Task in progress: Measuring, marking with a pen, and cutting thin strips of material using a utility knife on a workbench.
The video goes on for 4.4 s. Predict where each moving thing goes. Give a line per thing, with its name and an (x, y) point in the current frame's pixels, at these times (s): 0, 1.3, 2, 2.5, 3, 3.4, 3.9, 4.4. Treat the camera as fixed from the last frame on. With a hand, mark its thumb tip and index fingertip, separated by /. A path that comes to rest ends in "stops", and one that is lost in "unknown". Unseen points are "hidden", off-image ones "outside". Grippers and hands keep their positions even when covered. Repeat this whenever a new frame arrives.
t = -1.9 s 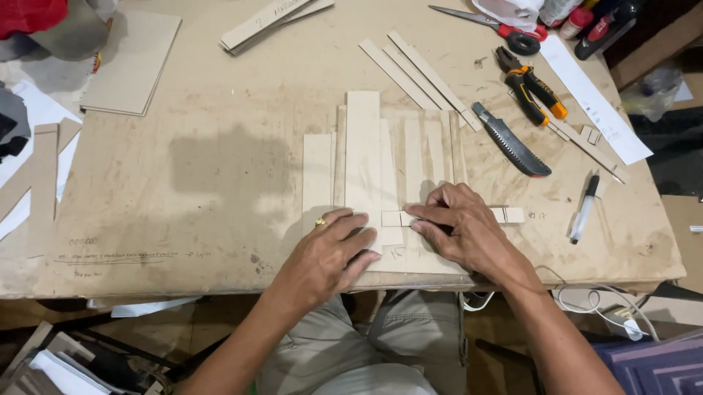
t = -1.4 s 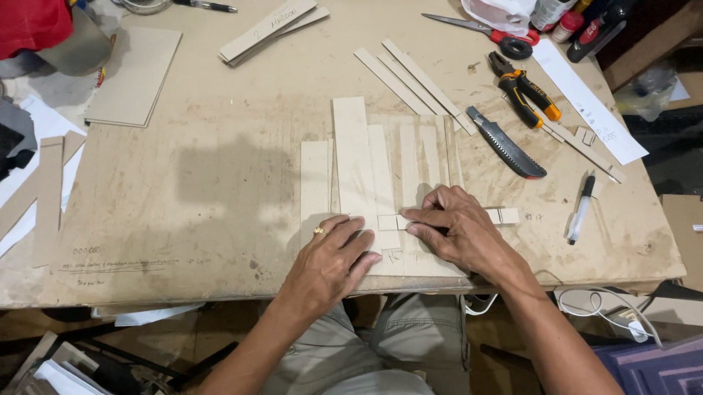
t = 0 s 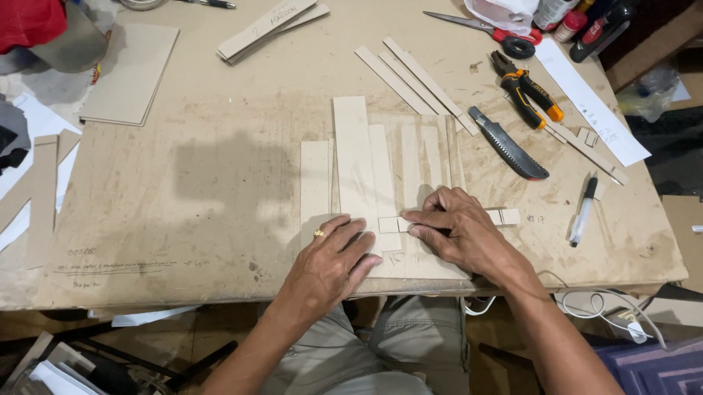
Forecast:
narrow cardboard gauge strip with black marks: (448, 221) (449, 223) (449, 222) (450, 222) (459, 176) (434, 126) stops
left hand: (380, 258)/(377, 237) (381, 257)/(377, 237) (380, 257)/(377, 239) (362, 247)/(370, 231) (366, 251)/(375, 172) (368, 244)/(376, 169) stops
right hand: (411, 230)/(404, 220) (411, 232)/(405, 223) (411, 232)/(404, 223) (411, 232)/(405, 223) (421, 184)/(414, 172) (402, 136)/(393, 123) stops

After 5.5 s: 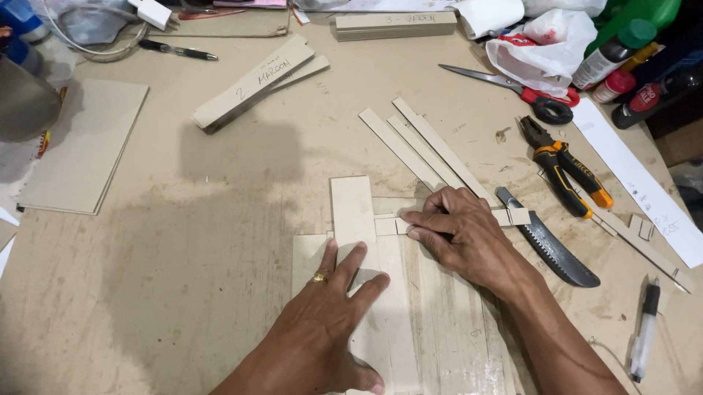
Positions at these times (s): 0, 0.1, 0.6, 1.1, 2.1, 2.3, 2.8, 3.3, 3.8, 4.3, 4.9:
left hand: outside/(386, 283) outside/(386, 282) (381, 394)/(385, 281) outside/(387, 283) outside/(379, 270) outside/(378, 270) outside/(374, 259) stops

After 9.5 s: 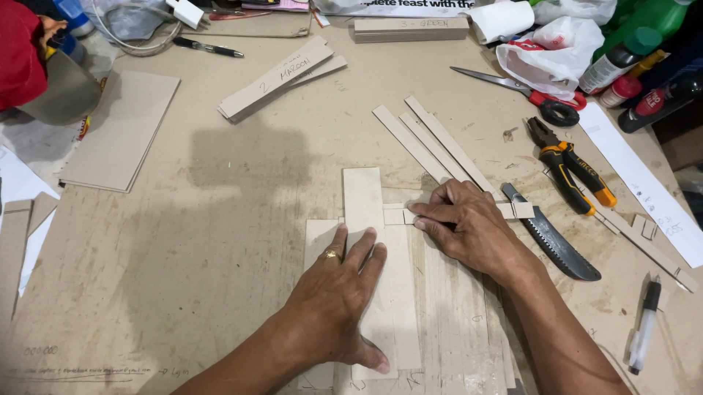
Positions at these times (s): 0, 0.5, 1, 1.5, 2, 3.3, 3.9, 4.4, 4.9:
narrow cardboard gauge strip with black marks: (458, 214) (459, 215) (457, 215) (458, 214) (464, 231) (483, 344) stops
wide cardboard straightedge strip: (368, 267) (368, 266) (367, 267) (366, 266) (366, 270) (368, 282) stops
right hand: (418, 225)/(408, 207) (419, 225)/(408, 207) (417, 225)/(407, 207) (417, 224)/(407, 209) (423, 246)/(416, 233) (436, 367)/(424, 348) stops

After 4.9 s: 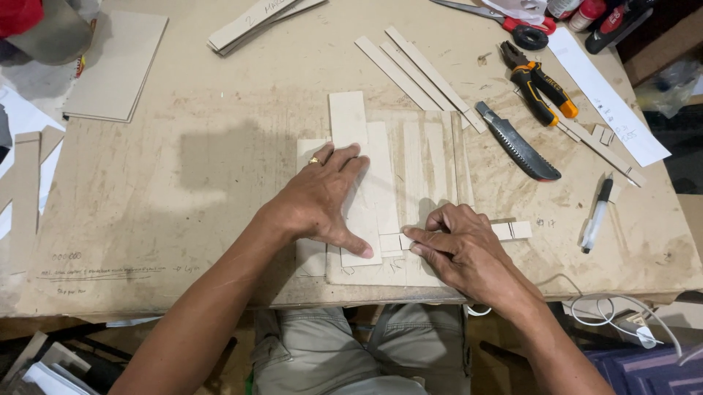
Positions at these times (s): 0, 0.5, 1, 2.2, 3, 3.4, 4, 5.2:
narrow cardboard gauge strip with black marks: (455, 236) (455, 235) (462, 213) (438, 129) (439, 128) (440, 132) (469, 152) (469, 152)
black utility knife: (516, 144) (516, 144) (516, 144) (516, 144) (516, 144) (516, 144) (518, 141) (389, 160)
left hand: (365, 263)/(362, 163) (368, 261)/(363, 162) (372, 255)/(364, 159) (377, 259)/(369, 158) (380, 281)/(370, 145) (367, 255)/(367, 156) (364, 244)/(368, 153) (358, 248)/(354, 149)
right hand: (416, 250)/(405, 239) (416, 250)/(404, 241) (423, 225)/(412, 211) (400, 133)/(390, 120) (400, 130)/(392, 118) (405, 131)/(400, 118) (528, 133)/(535, 136) (382, 168)/(386, 137)

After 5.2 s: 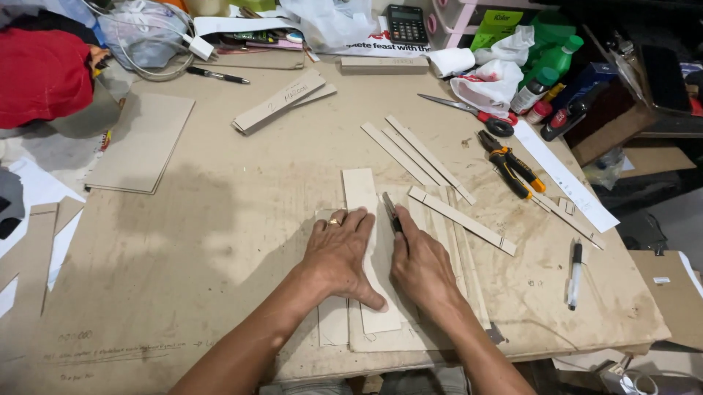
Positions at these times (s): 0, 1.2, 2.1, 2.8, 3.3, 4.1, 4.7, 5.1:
black utility knife: (399, 228) (401, 313) (412, 248) (386, 225) (397, 280) (415, 254) (385, 225) (391, 267)
right hand: (398, 237)/(396, 209) (404, 334)/(402, 287) (412, 260)/(413, 227) (390, 231)/(387, 202) (401, 291)/(396, 257) (421, 270)/(419, 235) (387, 230)/(384, 206) (398, 272)/(390, 244)

